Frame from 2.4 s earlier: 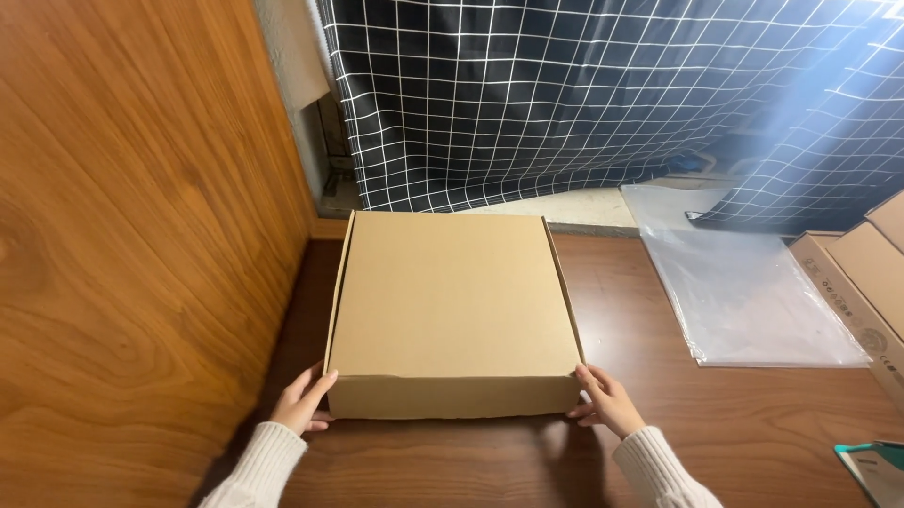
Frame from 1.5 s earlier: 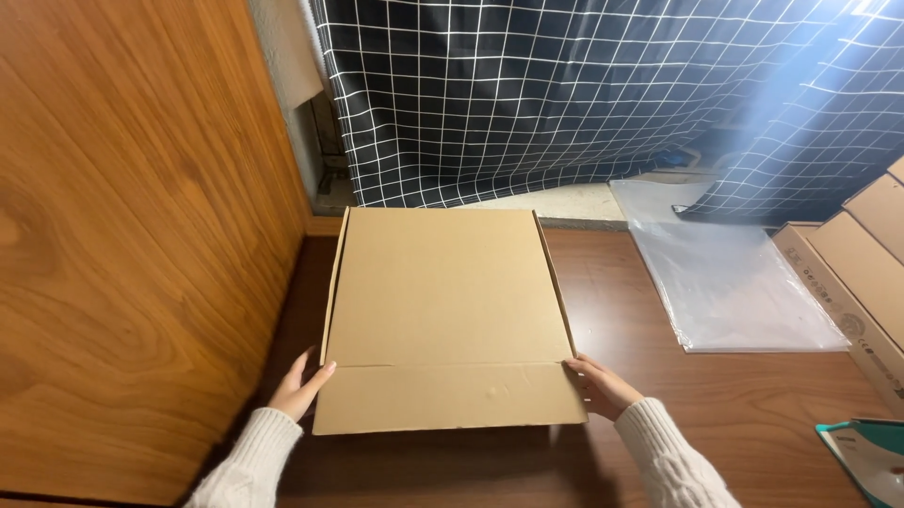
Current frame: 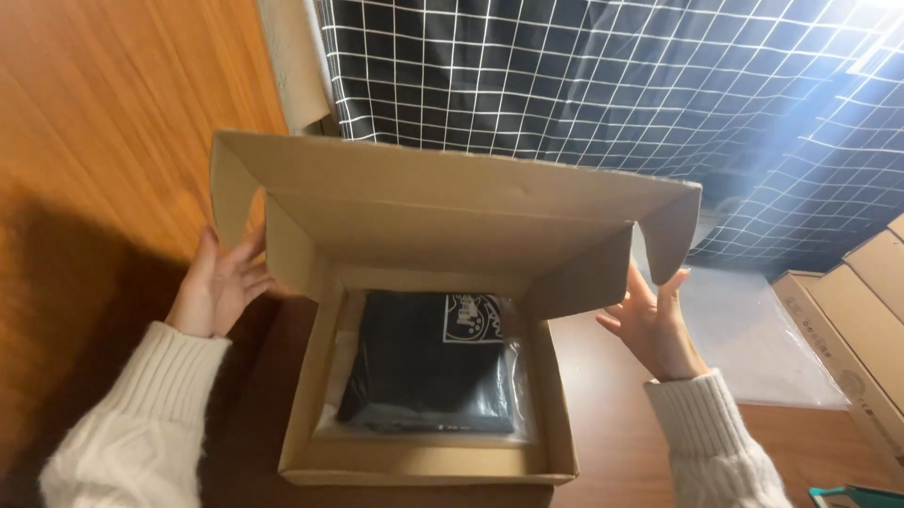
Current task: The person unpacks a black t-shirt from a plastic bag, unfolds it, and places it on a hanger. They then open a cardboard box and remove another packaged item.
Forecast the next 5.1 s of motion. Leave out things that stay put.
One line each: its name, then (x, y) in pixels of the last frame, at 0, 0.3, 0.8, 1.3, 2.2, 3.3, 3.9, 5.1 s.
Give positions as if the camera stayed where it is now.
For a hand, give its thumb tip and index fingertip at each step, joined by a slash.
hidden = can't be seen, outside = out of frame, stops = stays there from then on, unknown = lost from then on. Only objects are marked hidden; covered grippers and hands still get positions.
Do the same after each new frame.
brown cardboard mailer box: (435, 317) (437, 253) (437, 240) (420, 244) (409, 263) stops
black t-shirt in clear plastic bag: (429, 364) (429, 364) (429, 364) (429, 364) (417, 348) (413, 352) (568, 361) (659, 441)
left hand: (196, 224)/(269, 217) (261, 143)/(302, 132) (329, 228)/(328, 213) (300, 219)/(298, 208) (342, 342)/(315, 331) (342, 304)/(336, 313) (476, 308)/(491, 311) (569, 299)/(544, 264)
right hand: (700, 268)/(611, 236) (644, 191)/(591, 170) (573, 230)/(542, 229) (559, 228)/(535, 226) (493, 341)/(512, 328) (488, 319)/(476, 323) (710, 369)/(699, 361) (760, 379)/(780, 359)

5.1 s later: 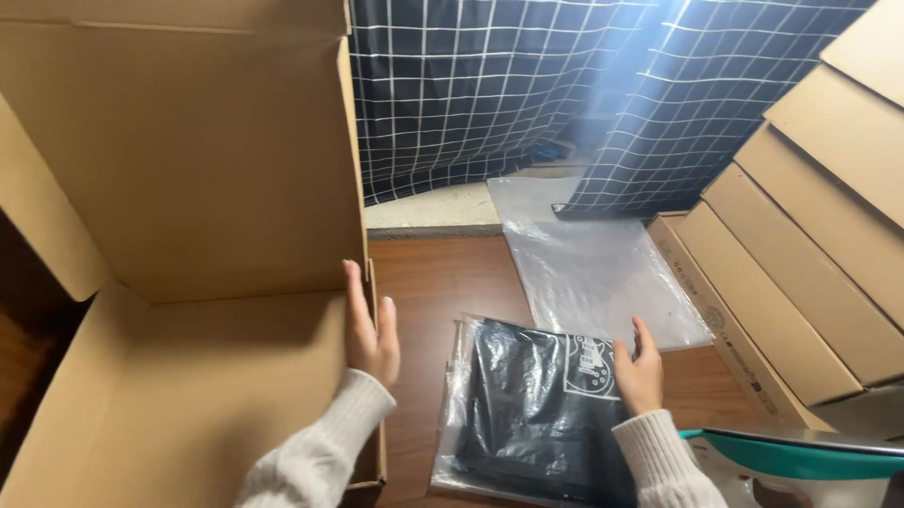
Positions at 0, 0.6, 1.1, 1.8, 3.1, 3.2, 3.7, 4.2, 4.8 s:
brown cardboard mailer box: (205, 296) (206, 268) (226, 269) (169, 458) (239, 446) (226, 473) (212, 482) (220, 467) (208, 486)
black t-shirt in clear plastic bag: (544, 412) (569, 401) stops
left hand: (385, 302)/(350, 264) (2, 250)/outside (74, 292)/(62, 272) outside outside outside outside outside outside
right hand: (617, 342)/(636, 316) (340, 262)/(368, 217) (349, 264)/(391, 230) (427, 351)/(456, 291) (442, 500)/(431, 467) outside/(441, 465) outside/(482, 445) outside/(475, 454) outside/(483, 451)

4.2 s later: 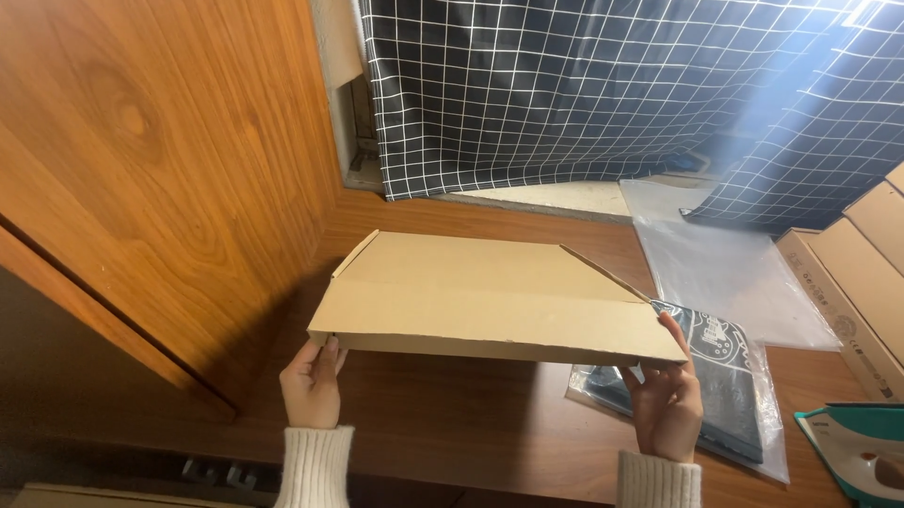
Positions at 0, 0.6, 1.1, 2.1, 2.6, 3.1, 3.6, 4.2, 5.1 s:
brown cardboard mailer box: (483, 296) (484, 300) (475, 304) (457, 347) (471, 360) outside outside outside outside
left hand: (332, 343)/(339, 323) (320, 342)/(328, 308) (339, 354)/(319, 324) (337, 393)/(336, 396) (315, 476)/(313, 446) outside outside outside outside
right hand: (669, 369)/(665, 317) (670, 367)/(666, 322) (630, 363)/(650, 337) (587, 411)/(585, 407) (636, 473)/(618, 453) outside outside outside outside/(23, 441)

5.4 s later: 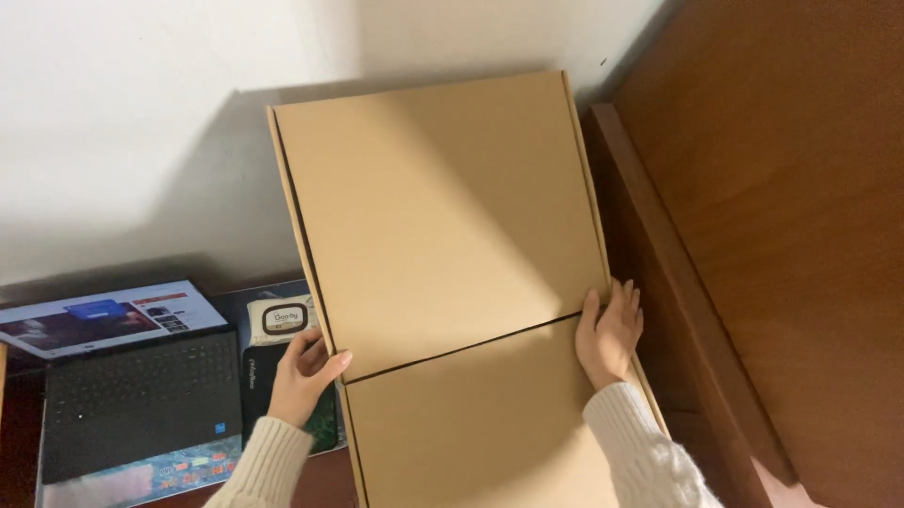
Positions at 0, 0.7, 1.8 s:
brown cardboard mailer box: (446, 222) (438, 264) (421, 275)
left hand: (345, 355)/(335, 337) (368, 335)/(350, 330) (340, 246)/(353, 215)
right hand: (597, 295)/(616, 281) (588, 297)/(581, 296) (679, 381)/(657, 362)

